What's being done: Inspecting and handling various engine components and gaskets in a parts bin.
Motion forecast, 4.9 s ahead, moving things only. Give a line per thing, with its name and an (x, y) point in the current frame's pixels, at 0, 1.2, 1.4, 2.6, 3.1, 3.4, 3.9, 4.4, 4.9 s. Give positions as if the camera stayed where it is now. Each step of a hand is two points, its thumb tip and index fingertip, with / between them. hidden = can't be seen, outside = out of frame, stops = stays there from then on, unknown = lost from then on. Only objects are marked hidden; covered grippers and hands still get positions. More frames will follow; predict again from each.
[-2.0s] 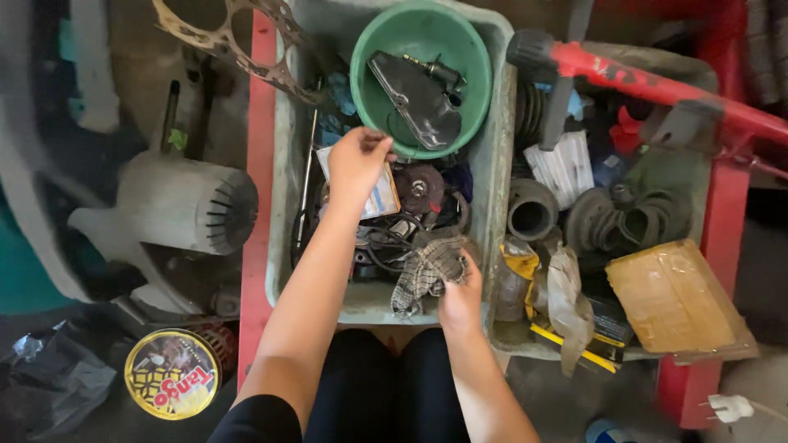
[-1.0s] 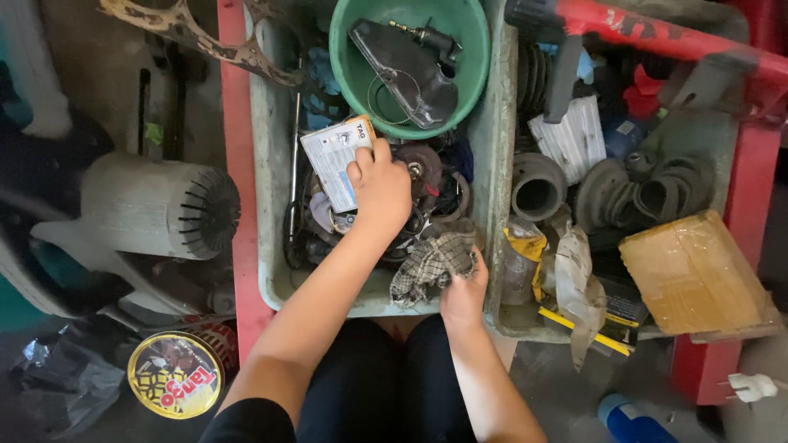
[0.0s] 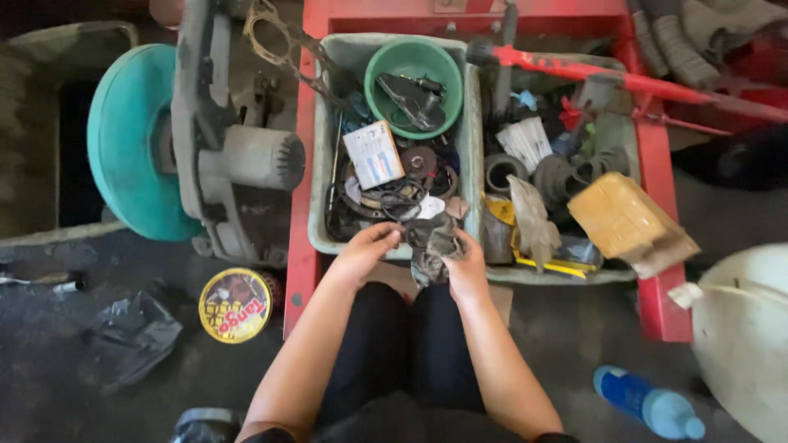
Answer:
dirty checkered rag: (432, 246) (416, 269) (424, 275) (431, 248) (431, 270) (436, 257) (435, 264) (438, 254) (431, 256)
left hand: (397, 235)/(405, 232) (398, 268)/(401, 243) (403, 281)/(407, 256) (413, 266)/(411, 237) (402, 280)/(414, 255) (415, 266)/(419, 243) (412, 274)/(420, 255) (424, 266)/(419, 241) (413, 264)/(420, 244)
right hand: (437, 252)/(441, 228) (429, 288)/(431, 265) (434, 288)/(436, 267) (445, 264)/(466, 228) (446, 283)/(443, 261) (446, 266)/(465, 234) (456, 279)/(451, 249) (448, 262)/(469, 235) (446, 270)/(458, 232)

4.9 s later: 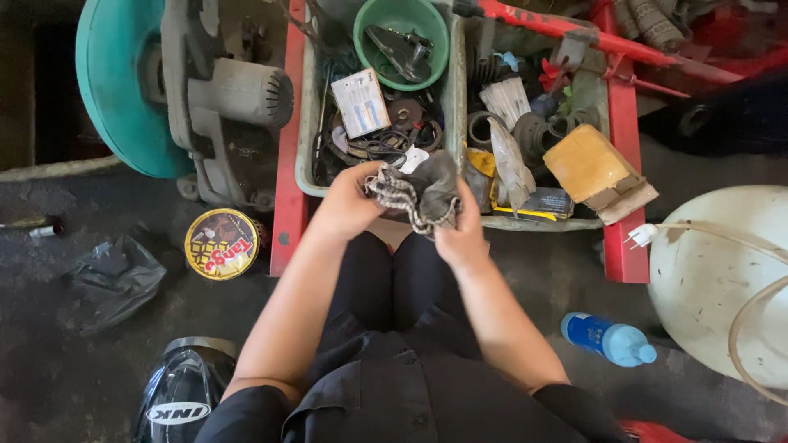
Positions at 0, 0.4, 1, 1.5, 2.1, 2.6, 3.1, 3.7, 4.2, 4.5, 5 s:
left hand: (398, 198)/(405, 179) (407, 203)/(408, 182) (401, 201)/(401, 182) (399, 214)/(401, 198) (405, 200)/(403, 182) (405, 198)/(401, 172) (391, 213)/(398, 188) (408, 208)/(400, 182) (406, 195)/(410, 171) (407, 199)/(403, 176) (382, 206)/(402, 183)
right hand: (429, 207)/(441, 171) (431, 202)/(439, 177) (428, 203)/(436, 180) (432, 216)/(423, 184) (427, 197)/(429, 178) (433, 199)/(442, 172) (437, 224)/(424, 187) (437, 206)/(441, 185) (440, 195)/(450, 174) (433, 200)/(441, 180) (426, 216)/(418, 184)

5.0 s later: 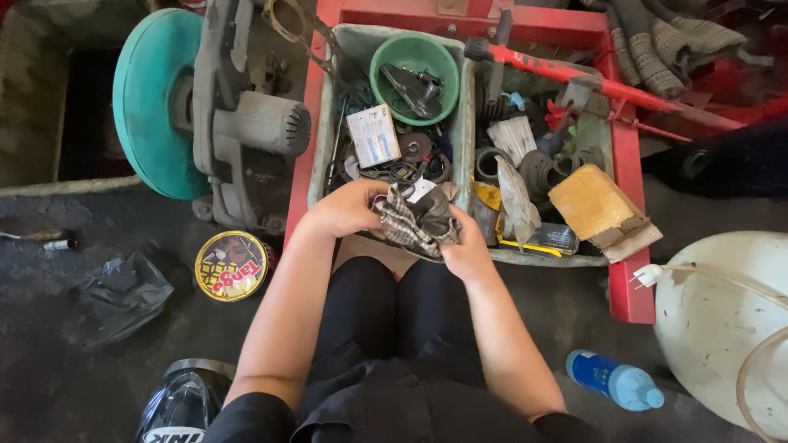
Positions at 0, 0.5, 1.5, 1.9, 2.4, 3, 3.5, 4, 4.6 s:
dirty checkered rag: (415, 219) (425, 218) (430, 226) (433, 235) (430, 246) (428, 246) (443, 236) (454, 235) (443, 238)
black rubber seal ring: (426, 198) (424, 198) (430, 204) (424, 209) (425, 222) (425, 216) (428, 219) (435, 228) (432, 222)
left hand: (391, 227)/(410, 205) (409, 222)/(404, 200) (411, 237)/(412, 209) (383, 204)/(396, 194) (408, 223)/(413, 220) (408, 218)/(411, 214) (411, 220)/(417, 213) (417, 226)/(422, 223) (402, 223)/(418, 218)
right hand: (433, 237)/(425, 206) (433, 220)/(440, 203) (444, 224)/(454, 203) (445, 228)/(453, 199) (444, 232)/(448, 207) (445, 230)/(449, 209) (444, 242)/(475, 217) (450, 237)/(467, 215) (448, 234)/(459, 215)

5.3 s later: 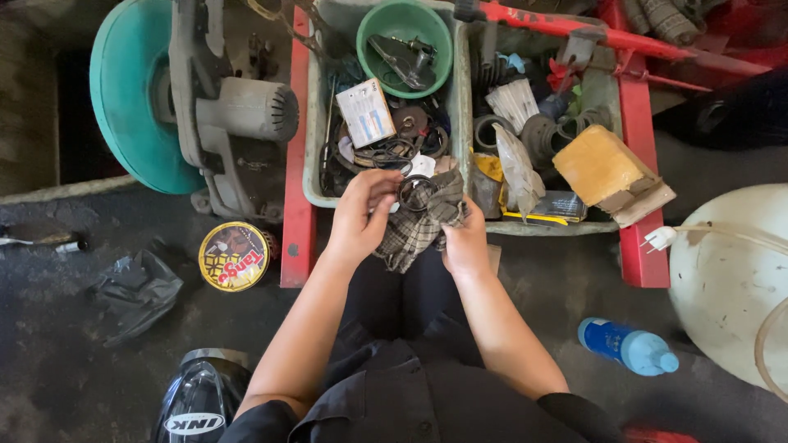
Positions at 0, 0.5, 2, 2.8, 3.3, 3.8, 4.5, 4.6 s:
dirty checkered rag: (422, 219) (425, 215) (442, 208) (445, 205) (443, 209) (416, 216) (410, 174) (402, 185)
black rubber seal ring: (416, 193) (412, 196) hidden hidden hidden (406, 186) (367, 126) (363, 107)
left hand: (390, 198)/(392, 175) (399, 188)/(404, 175) (413, 210)/(413, 201) (413, 210)/(415, 198) (414, 211)/(414, 198) (389, 183)/(390, 178) (380, 123)/(379, 123) (376, 106)/(375, 106)
right hand: (434, 209)/(437, 189) (431, 221)/(444, 191) (429, 213)/(441, 195) (431, 217)/(443, 194) (432, 216)/(452, 191) (434, 202)/(433, 190) (424, 171)/(430, 161) (416, 184)/(433, 182)

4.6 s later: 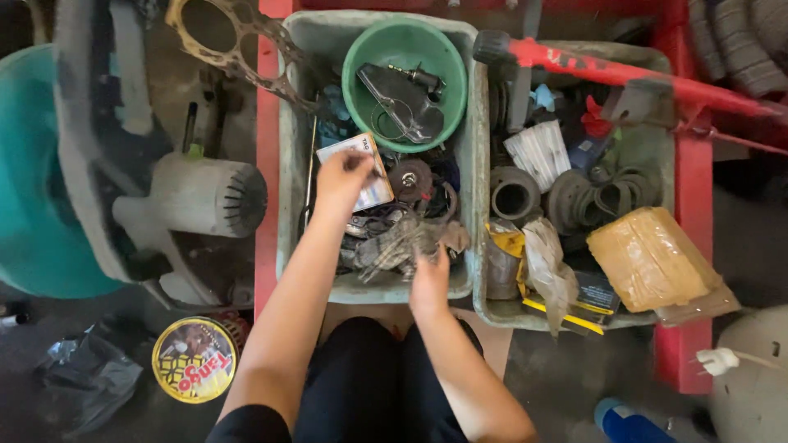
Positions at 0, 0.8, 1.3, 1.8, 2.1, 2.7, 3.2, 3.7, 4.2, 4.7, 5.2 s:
dirty checkered rag: (401, 246) (380, 268) (379, 268) (376, 271) (378, 272) (401, 269) (429, 262) (430, 248) (440, 269) (425, 329) (423, 365)
black rubber seal ring: (353, 161) (381, 59) (404, 72) stops
small dark ring: hidden hidden hidden hidden hidden hidden hidden (397, 196) (392, 258) (401, 297) (423, 326)
left hand: (369, 161)/(368, 159) (377, 60)/(370, 54) (392, 65)/(389, 61) (384, 126)/(396, 113) (380, 121)/(383, 116) (406, 200)/(413, 192) (420, 189)/(422, 184) (411, 201)/(408, 193) (388, 262)/(387, 250) (386, 333)/(387, 306) (398, 366)/(416, 357)
right hand: (418, 250)/(438, 240) (370, 278)/(384, 256) (367, 278)/(380, 253) (362, 279)/(375, 251) (362, 280)/(375, 253) (390, 282)/(409, 261) (426, 268)/(445, 252) (431, 260)/(444, 244) (471, 263)/(461, 240) (431, 315)/(432, 296) (435, 346)/(437, 324)

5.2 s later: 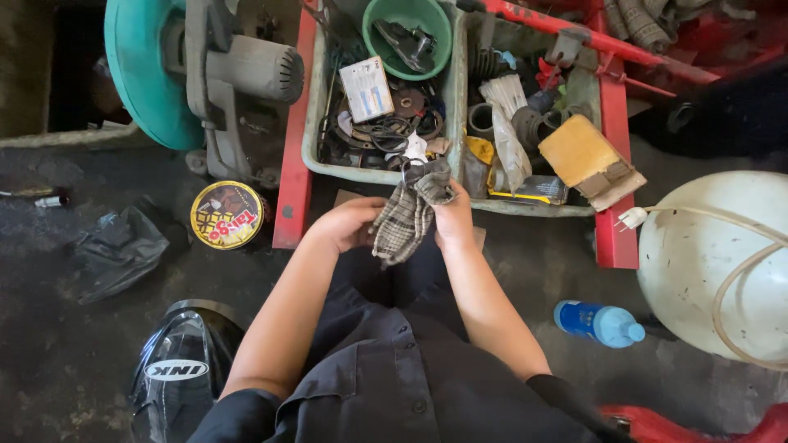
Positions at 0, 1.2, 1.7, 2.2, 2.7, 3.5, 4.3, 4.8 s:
dirty checkered rag: (410, 212) (414, 202) (416, 200) (419, 189) (434, 179) (407, 197) (405, 217) (404, 217)
small dark ring: (412, 174) (401, 182) (401, 183) (400, 184) (399, 186) hidden (381, 56) hidden
left hand: (391, 211)/(404, 213) (395, 192)/(394, 172) (385, 194)/(388, 157) (400, 183)/(395, 173) (388, 190)/(386, 182) (392, 179)/(390, 172) (387, 62)/(378, 58) (382, 85)/(383, 50)
right hand: (421, 188)/(423, 175) (424, 199)/(430, 180) (431, 189)/(437, 174) (419, 196)/(425, 181) (430, 198)/(436, 178) (420, 188)/(418, 180) (431, 205)/(416, 201) (431, 204)/(415, 199)

